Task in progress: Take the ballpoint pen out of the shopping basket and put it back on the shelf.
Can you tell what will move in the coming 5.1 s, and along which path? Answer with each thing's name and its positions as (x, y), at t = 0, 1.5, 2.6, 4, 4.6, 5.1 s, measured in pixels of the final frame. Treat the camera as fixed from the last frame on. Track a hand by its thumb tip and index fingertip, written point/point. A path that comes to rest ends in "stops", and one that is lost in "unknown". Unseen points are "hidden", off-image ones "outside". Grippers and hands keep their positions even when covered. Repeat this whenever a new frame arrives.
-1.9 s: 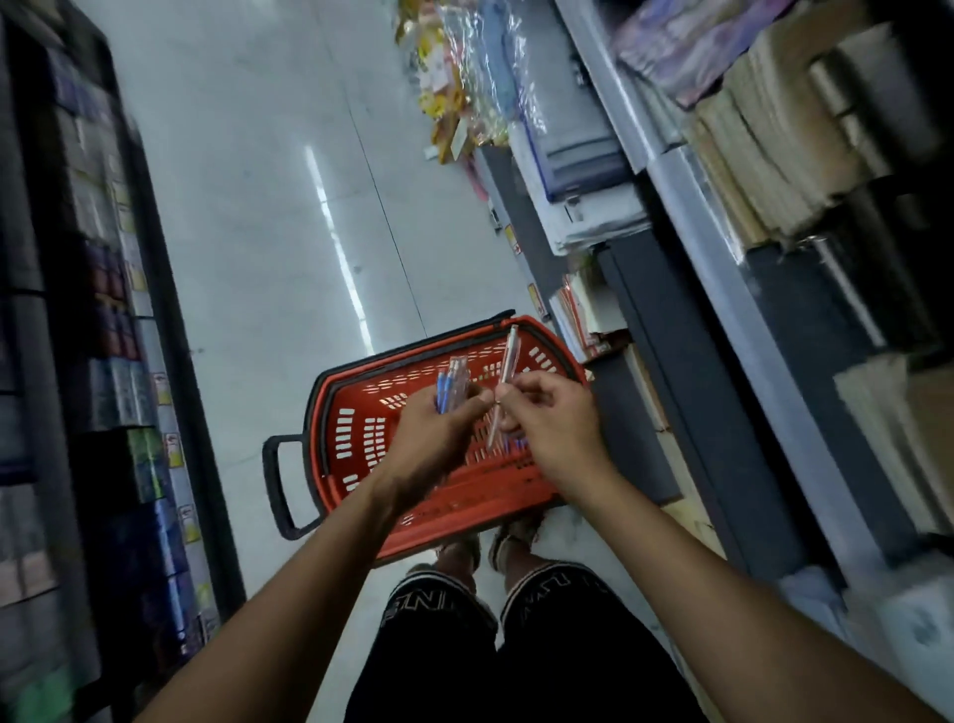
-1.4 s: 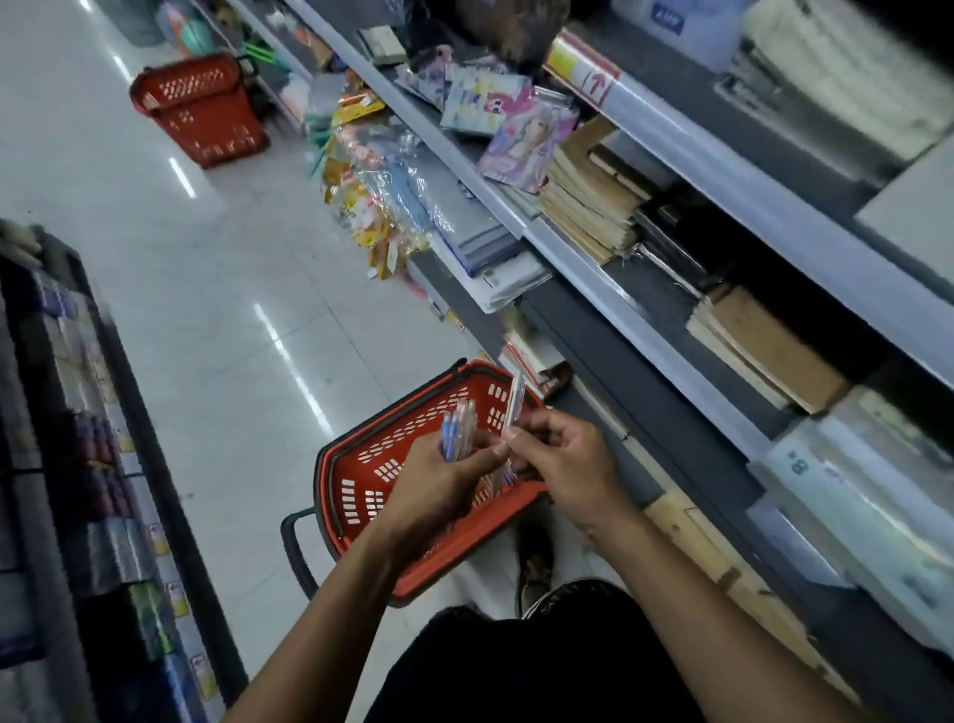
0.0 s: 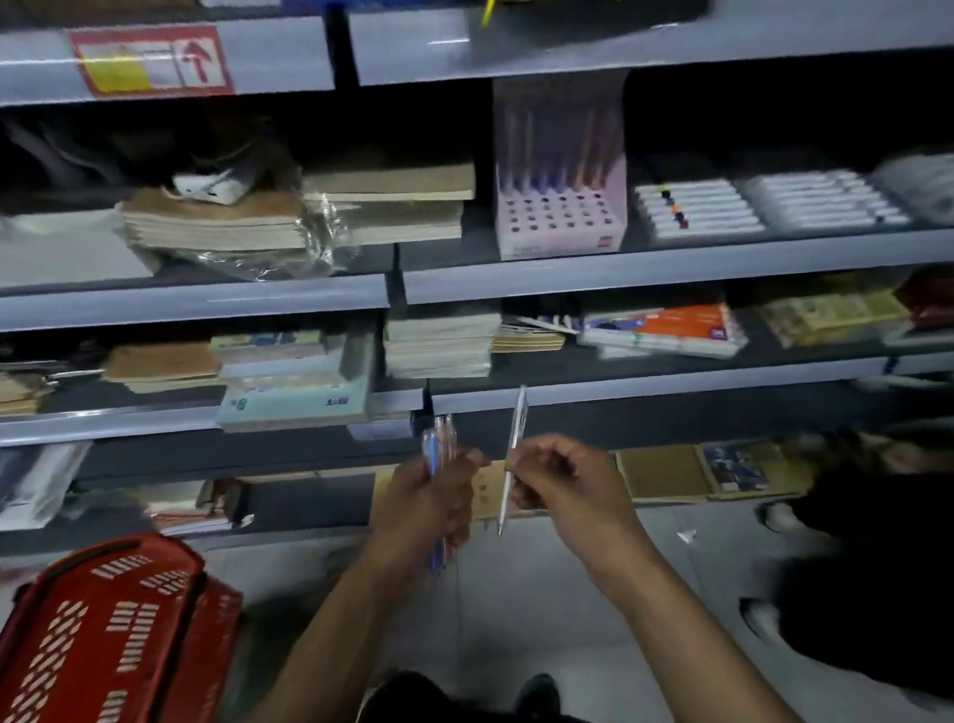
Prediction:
bunch of ballpoint pens: (440, 474) (507, 250) (505, 252) (497, 249) (495, 255) (503, 257)
white ballpoint pen: (513, 456) (544, 152) (509, 156) stops
blue ballpoint pen: hidden hidden hidden (519, 259) (573, 163) (567, 147)
left hand: (477, 456)/(481, 475) (517, 253)/(529, 250) (518, 255)/(526, 253) (510, 230)/(531, 247) (507, 253)/(509, 265) (506, 265)/(514, 248)
right hand: (510, 459)/(507, 462) (545, 153)/(546, 169) (507, 157)/(506, 166) (514, 258)/(517, 241) (581, 144)/(591, 140) (574, 148)/(593, 156)

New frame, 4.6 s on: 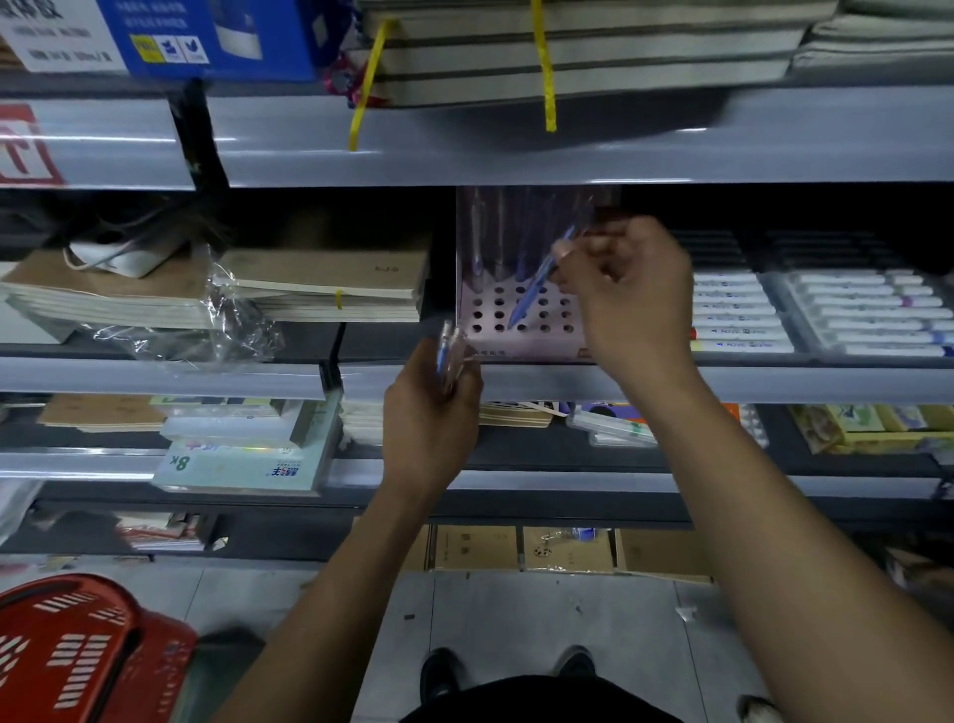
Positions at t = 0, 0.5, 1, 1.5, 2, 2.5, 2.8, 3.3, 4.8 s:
bunch of ballpoint pens: (449, 362) (460, 363) (461, 360) (452, 364) (453, 353) (448, 354) (450, 349) (463, 351) (478, 358)
blue ballpoint pen: (541, 277) (540, 251) (528, 249) stops
blue ballpoint pen: hidden hidden hidden hidden (463, 405) (468, 417) (475, 408) (533, 338) (550, 246)
left hand: (465, 360)/(465, 376) (463, 373)/(475, 352) (465, 371)/(475, 347) (438, 345)/(475, 364) (476, 361)/(487, 352) (478, 356)/(499, 348) (478, 345)/(494, 331) (499, 338)/(503, 353) (468, 339)/(494, 367)
right hand: (560, 245)/(572, 243) (557, 240)/(573, 263) (541, 240)/(548, 262) (534, 272)/(539, 266) (481, 357)/(477, 343) (484, 386)/(493, 350) (475, 399)/(484, 383) (528, 331)/(533, 306) (565, 274)/(558, 265)

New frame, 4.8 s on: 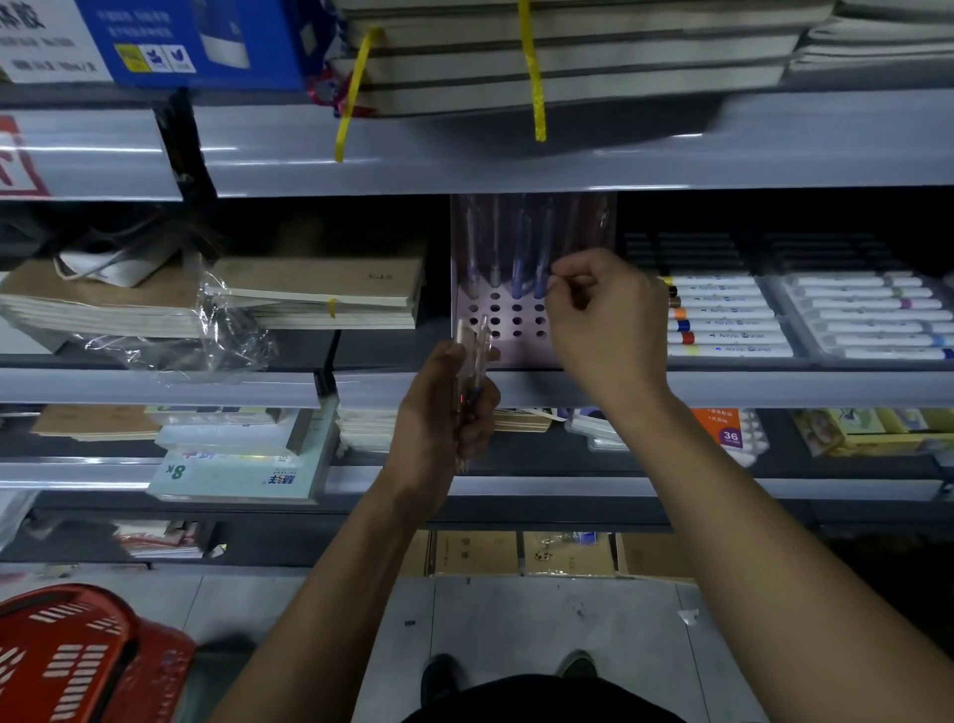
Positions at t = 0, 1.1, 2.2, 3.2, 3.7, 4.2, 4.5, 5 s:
bunch of ballpoint pens: (473, 365) (471, 353) (490, 362) (484, 349) hidden hidden hidden hidden
pink ballpoint pen: hidden (522, 340) (570, 256) stops
pink ballpoint pen: hidden hidden hidden (506, 355) (593, 287) (616, 247) (608, 250) (601, 252)
left hand: (462, 347)/(489, 375) (476, 350)/(501, 371) (500, 363)/(499, 338) (490, 362)/(513, 372) (498, 357)/(517, 347) (493, 373)/(513, 343) stops
right hand: (560, 279)/(553, 270) (544, 326)/(545, 312) (593, 249)/(601, 283) (518, 346)/(514, 340) (612, 264)/(616, 257) (645, 234)/(642, 257) (642, 243)/(658, 270) (625, 250)/(650, 280)

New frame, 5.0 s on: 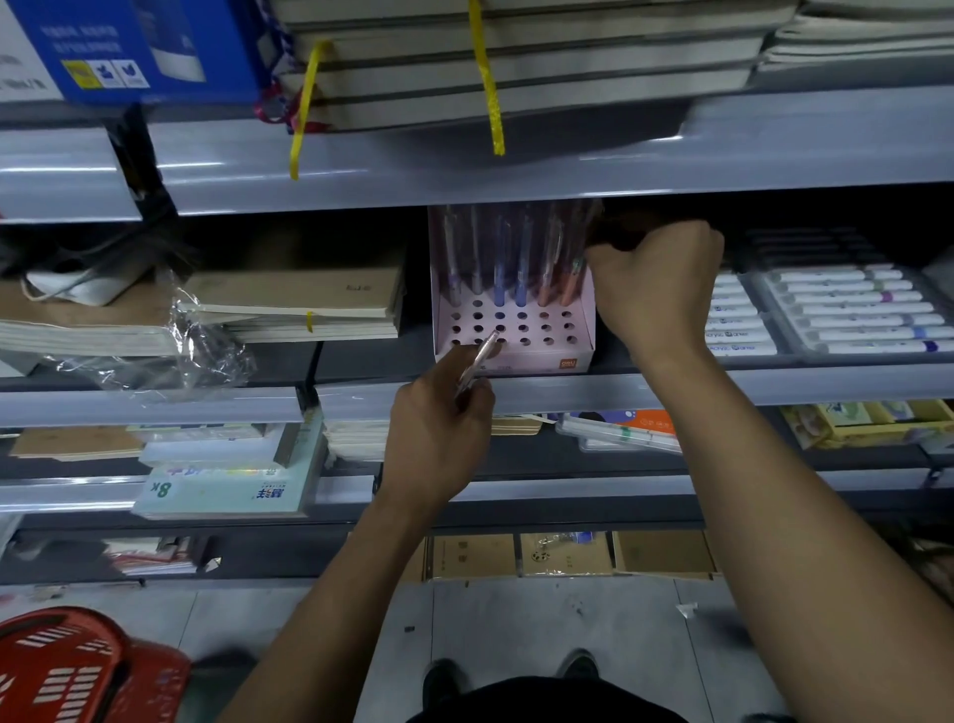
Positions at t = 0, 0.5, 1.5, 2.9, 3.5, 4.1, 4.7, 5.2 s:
pink ballpoint pen: (477, 365) (476, 362) (503, 359) (552, 274) (546, 273) (546, 273) hidden hidden
left hand: (474, 377)/(497, 349) (475, 373)/(495, 345) (490, 361)/(520, 364) (492, 391)/(504, 343) (437, 448)/(445, 422) (306, 630)/(298, 602) outside outside
right hand: (605, 253)/(629, 284) (596, 252)/(590, 274) (517, 344)/(517, 338) (564, 261)/(556, 265) (496, 428)/(497, 428) (379, 582)/(374, 573) outside outside

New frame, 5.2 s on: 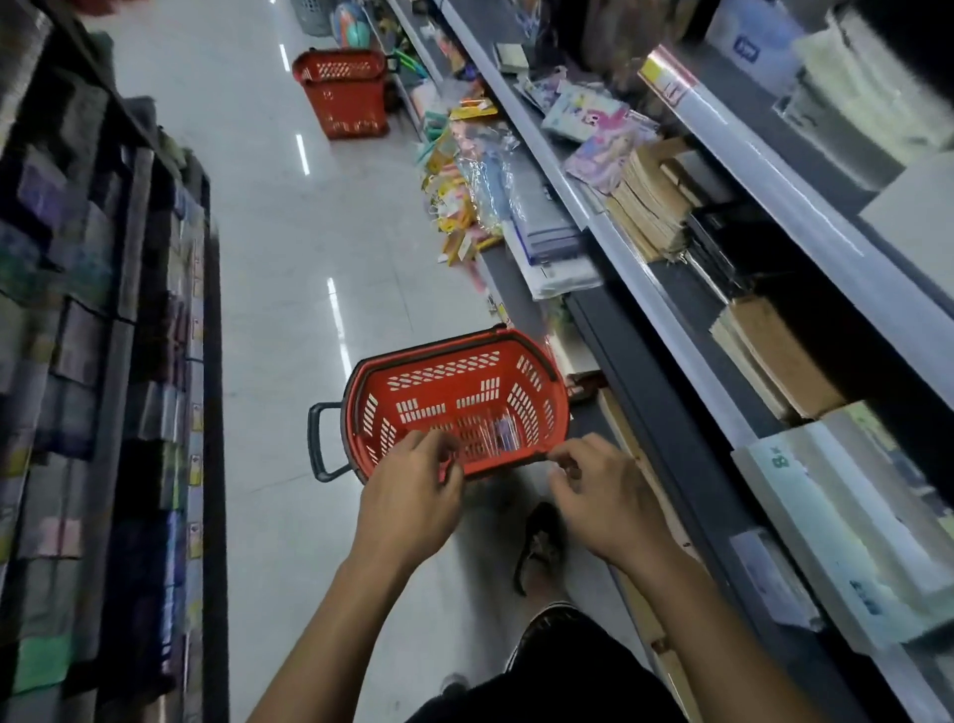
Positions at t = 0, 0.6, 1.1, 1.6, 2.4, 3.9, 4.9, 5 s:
left hand: (462, 455)/(460, 447) (472, 383)/(471, 384) (461, 430)/(465, 429) (461, 437)/(466, 441) (461, 431)/(467, 439) (465, 427)/(472, 433) (464, 424)/(470, 435) (461, 425)/(465, 437)
right hand: (551, 467)/(551, 463) (537, 392)/(535, 393) (495, 438)/(489, 439) (486, 438)/(485, 439) (464, 442)/(468, 448) (467, 432)/(470, 439) (464, 434)/(462, 436) (475, 433)/(472, 436)

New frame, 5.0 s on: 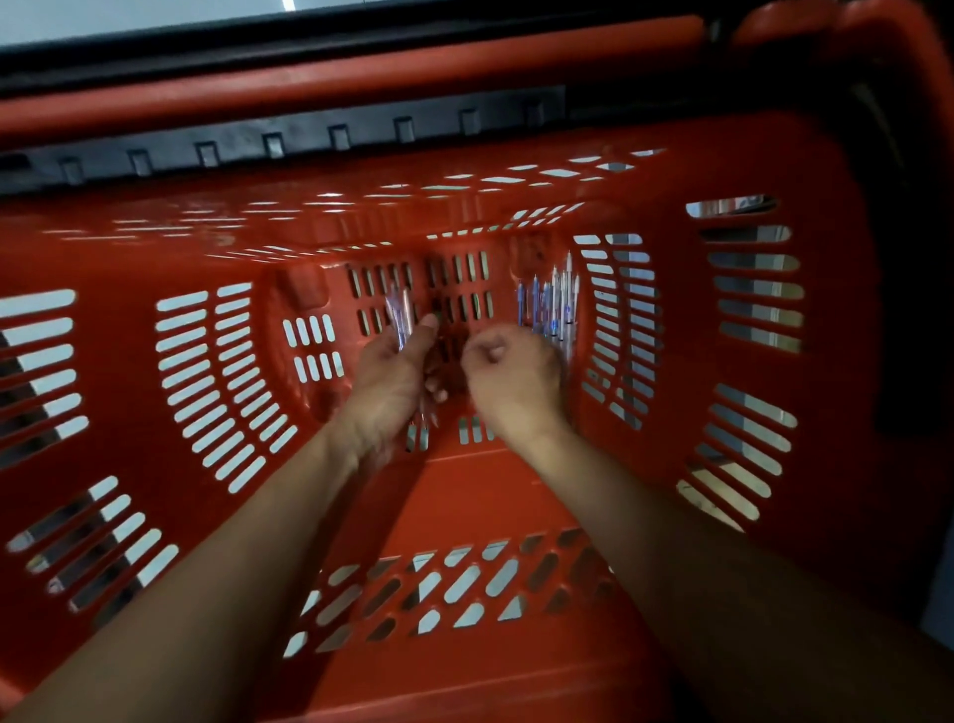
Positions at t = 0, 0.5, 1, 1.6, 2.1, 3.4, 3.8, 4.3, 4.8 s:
bunch of blue and pink pens: (405, 343) (399, 354) (401, 350) (403, 360) (405, 357) (338, 454) hidden hidden hidden
blue ballpoint pen: (522, 310) (511, 320) (424, 360) hidden hidden hidden hidden hidden hidden
left hand: (434, 314)/(443, 349) (424, 307)/(429, 374) (454, 321)/(456, 345) (452, 334)/(436, 372) (456, 344)/(434, 367) (489, 410)/(480, 495) unknown
right hand: (471, 346)/(462, 355) (521, 332)/(532, 342) (424, 363)/(433, 384) (568, 331)/(591, 320) (574, 318)/(588, 318) (409, 552)/(452, 544) unknown

